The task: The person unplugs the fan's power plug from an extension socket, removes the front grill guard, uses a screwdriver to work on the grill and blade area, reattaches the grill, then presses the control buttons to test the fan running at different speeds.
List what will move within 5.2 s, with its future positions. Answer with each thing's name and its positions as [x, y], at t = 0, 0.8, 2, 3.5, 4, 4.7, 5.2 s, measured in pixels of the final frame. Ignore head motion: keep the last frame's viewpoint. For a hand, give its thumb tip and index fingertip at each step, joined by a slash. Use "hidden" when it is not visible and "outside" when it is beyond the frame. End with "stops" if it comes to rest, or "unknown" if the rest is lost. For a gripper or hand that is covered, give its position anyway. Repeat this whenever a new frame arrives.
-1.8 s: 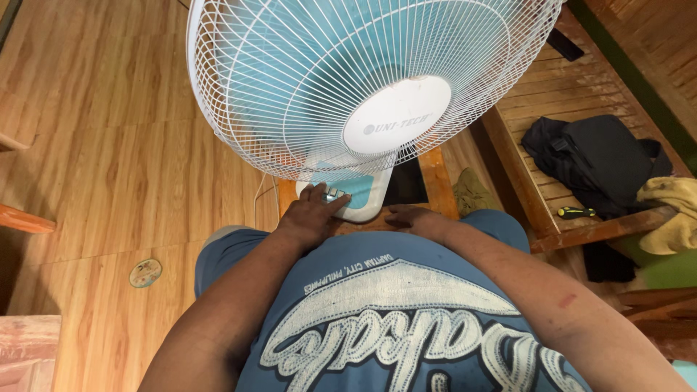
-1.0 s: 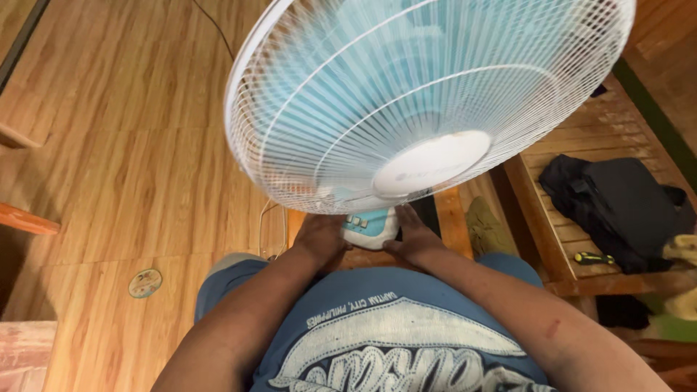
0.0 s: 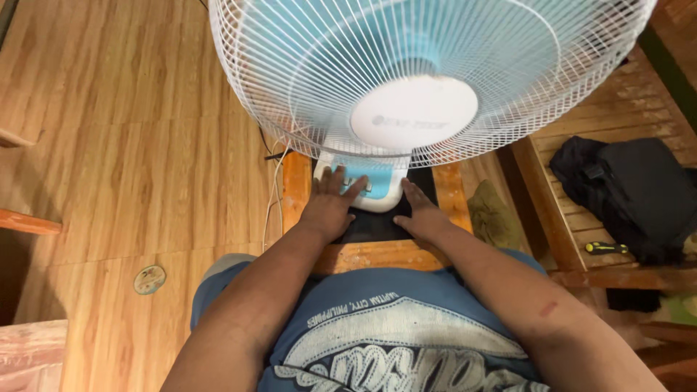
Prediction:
white and blue electric desk fan: [408, 93] [384, 83] [403, 94] [457, 257] stops
left hand: [352, 218]/[364, 178] [354, 232]/[370, 188] [355, 212]/[338, 173] unknown
right hand: [394, 219]/[404, 176] [404, 266]/[395, 229] [391, 230]/[394, 190] [380, 326]/[357, 275] [375, 352]/[357, 308] [407, 301]/[401, 279] [444, 348]/[437, 334]

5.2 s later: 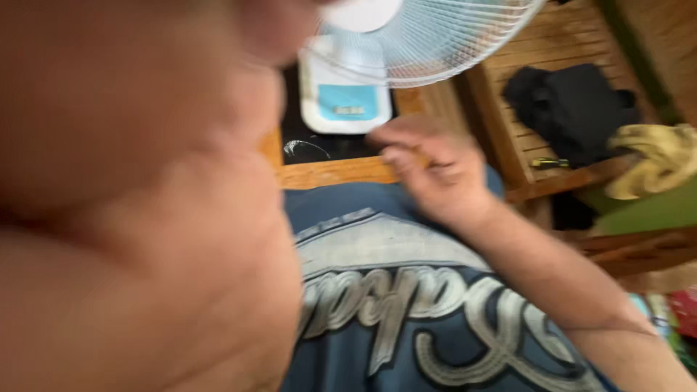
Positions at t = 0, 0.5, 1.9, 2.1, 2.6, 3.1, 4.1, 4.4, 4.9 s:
left hand: [296, 217]/[129, 90] [337, 132]/[245, 30] [376, 157]/[306, 44] [402, 159]/[346, 44] [341, 84]/outside [387, 145]/[396, 60] [375, 135]/[385, 57] [376, 135]/[385, 57] [379, 138]/[381, 53]
right hand: [390, 153]/[384, 136] [367, 173]/[361, 156] [367, 181]/[360, 165] [373, 182]/[363, 165] [376, 172]/[369, 151] [394, 145]/[410, 71] [383, 136]/[402, 55] [381, 138]/[402, 56] [383, 128]/[407, 46]

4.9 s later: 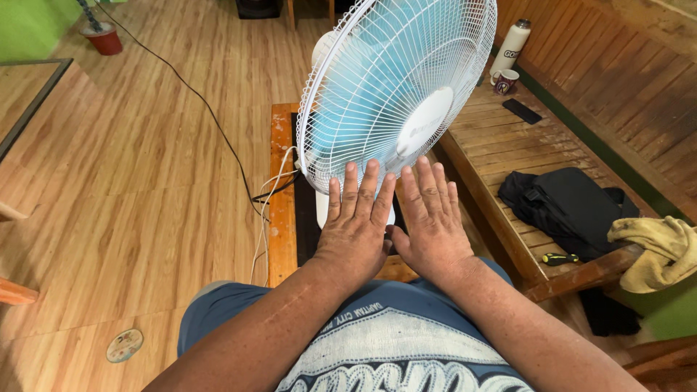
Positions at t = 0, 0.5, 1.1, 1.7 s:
left hand: [392, 239]/[388, 175] [390, 240]/[388, 175] [391, 237]/[394, 174] [389, 213]/[407, 157]
right hand: [395, 231]/[407, 169] [395, 231]/[408, 169] [400, 229]/[411, 166] [411, 223]/[428, 158]

